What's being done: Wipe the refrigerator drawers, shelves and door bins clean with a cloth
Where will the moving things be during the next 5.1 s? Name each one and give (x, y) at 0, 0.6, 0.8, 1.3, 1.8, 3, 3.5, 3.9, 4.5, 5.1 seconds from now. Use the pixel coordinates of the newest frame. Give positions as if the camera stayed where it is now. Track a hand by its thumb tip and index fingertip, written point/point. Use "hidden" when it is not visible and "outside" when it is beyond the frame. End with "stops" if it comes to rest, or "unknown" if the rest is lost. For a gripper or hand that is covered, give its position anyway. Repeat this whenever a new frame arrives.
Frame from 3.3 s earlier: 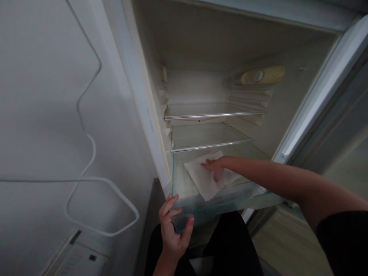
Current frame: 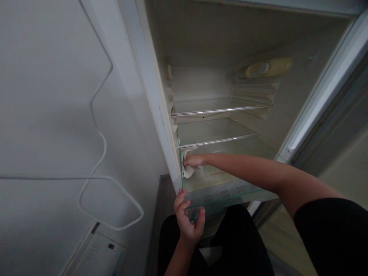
white cleaning cloth: (189, 163) (224, 192) (258, 182) (230, 187) (227, 189) stops
right hand: (184, 166)/(185, 168) (228, 199)/(235, 207) (260, 178)/(265, 177) (239, 186)/(244, 195) (232, 188)/(239, 197) stops

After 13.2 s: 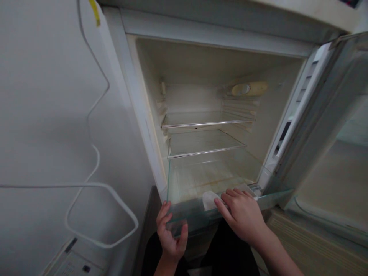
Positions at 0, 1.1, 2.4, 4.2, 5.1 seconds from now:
white cleaning cloth: (212, 200) (215, 201) (216, 187) (240, 181) (185, 194)
right hand: (216, 199)/(224, 208) (221, 209)/(229, 213) (221, 198)/(213, 173) (257, 198)/(229, 170) (186, 222)/(175, 203)

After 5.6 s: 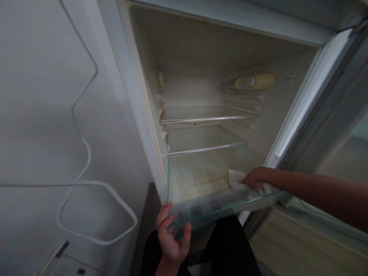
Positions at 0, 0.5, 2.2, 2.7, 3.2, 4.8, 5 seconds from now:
white cleaning cloth: (244, 182) (321, 215) (192, 171) (201, 172) (210, 173) (223, 186) (223, 184)
clear green-tinted crisper drawer: (214, 184) (213, 174) (204, 150) stops
left hand: (184, 223)/(172, 215) (230, 217)/(231, 202) (172, 190)/(155, 184) stops
right hand: (253, 195)/(254, 192) (311, 199)/(288, 195) (170, 166)/(176, 169) unknown

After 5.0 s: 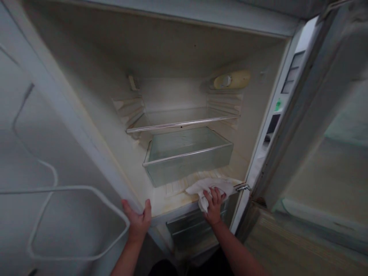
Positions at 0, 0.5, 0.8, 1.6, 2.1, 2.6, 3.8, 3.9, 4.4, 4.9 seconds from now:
white cleaning cloth: (210, 189) (211, 256) (232, 258) (261, 264) (294, 210) (348, 125) outside outside outside (338, 112)
right hand: (204, 207)/(203, 193) (224, 232)/(209, 233) (242, 257)/(225, 255) unknown

